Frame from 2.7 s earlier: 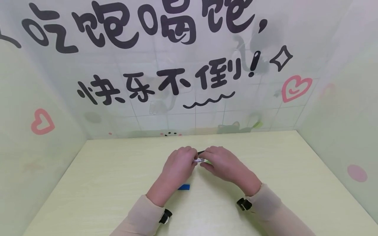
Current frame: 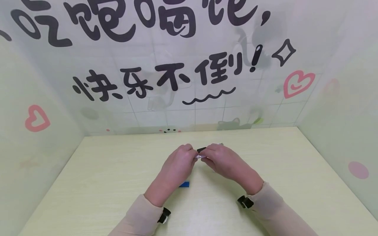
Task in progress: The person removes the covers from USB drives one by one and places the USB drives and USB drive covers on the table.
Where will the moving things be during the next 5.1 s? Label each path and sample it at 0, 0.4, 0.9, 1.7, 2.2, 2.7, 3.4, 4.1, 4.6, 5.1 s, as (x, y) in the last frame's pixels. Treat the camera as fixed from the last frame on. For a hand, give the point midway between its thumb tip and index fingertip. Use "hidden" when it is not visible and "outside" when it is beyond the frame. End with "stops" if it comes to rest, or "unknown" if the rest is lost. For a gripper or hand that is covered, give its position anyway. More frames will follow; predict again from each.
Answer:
white USB drive: (196, 157) (196, 157) (194, 155) (189, 150) (188, 150) (188, 152) stops
white USB cap: (202, 157) (203, 157) (206, 156) (213, 161) (219, 168) (221, 171) (221, 172) (222, 172) (221, 172) (215, 165)
left hand: (192, 158) (191, 158) (189, 157) (184, 152) (182, 151) (181, 152) (182, 151) (181, 151) (180, 149) (179, 148)
right hand: (196, 158) (196, 158) (199, 158) (208, 164) (212, 170) (216, 173) (216, 174) (216, 175) (215, 174) (209, 168)

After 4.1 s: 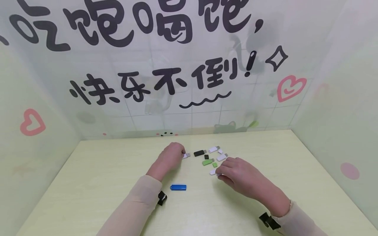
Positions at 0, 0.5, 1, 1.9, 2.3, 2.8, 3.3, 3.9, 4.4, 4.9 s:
white USB cap: (219, 174) (217, 174) (211, 167) (198, 158) (192, 159) stops
left hand: (178, 154) (177, 152) (176, 151) (170, 164) (167, 168) (163, 170) (162, 171) (163, 171) (164, 170) (166, 170)
right hand: (213, 177) (212, 176) (206, 170) (192, 161) (186, 161) (184, 161) (184, 161) (184, 161) (185, 159) (191, 158)

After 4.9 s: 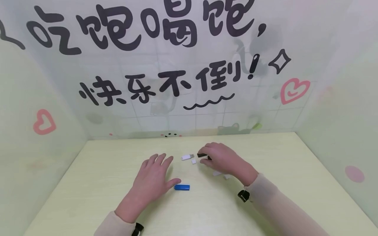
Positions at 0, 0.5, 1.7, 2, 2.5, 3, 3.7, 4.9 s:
blue USB drive: (180, 187) (180, 187) (184, 187) (183, 187) (183, 186) (183, 184) (193, 165) (196, 161)
blue USB cap: (188, 187) (188, 187) (188, 187) (188, 187) (188, 187) (189, 185) (198, 165) (201, 160)
left hand: (170, 169) (177, 172) (177, 187) (177, 187) (177, 188) (177, 186) (187, 166) (191, 162)
right hand: (195, 159) (204, 163) (213, 170) (212, 171) (209, 171) (205, 170) (196, 164) (194, 161)

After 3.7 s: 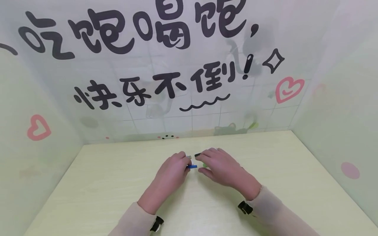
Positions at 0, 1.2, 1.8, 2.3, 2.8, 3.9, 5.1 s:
blue USB cap: (195, 167) (197, 161) (197, 162) (197, 162) (197, 163) (199, 162) (206, 163)

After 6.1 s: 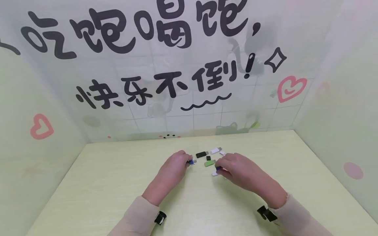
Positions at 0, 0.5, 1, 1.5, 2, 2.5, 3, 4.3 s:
blue USB cap: (219, 168) (219, 171) (220, 172) (219, 172) (218, 172) (217, 170) (213, 166) (197, 171)
left hand: (185, 164) (185, 166) (187, 168) (186, 168) (185, 167) (183, 166) (182, 162) (170, 167)
right hand: (212, 172) (213, 174) (213, 175) (213, 176) (212, 175) (211, 174) (208, 169) (192, 172)

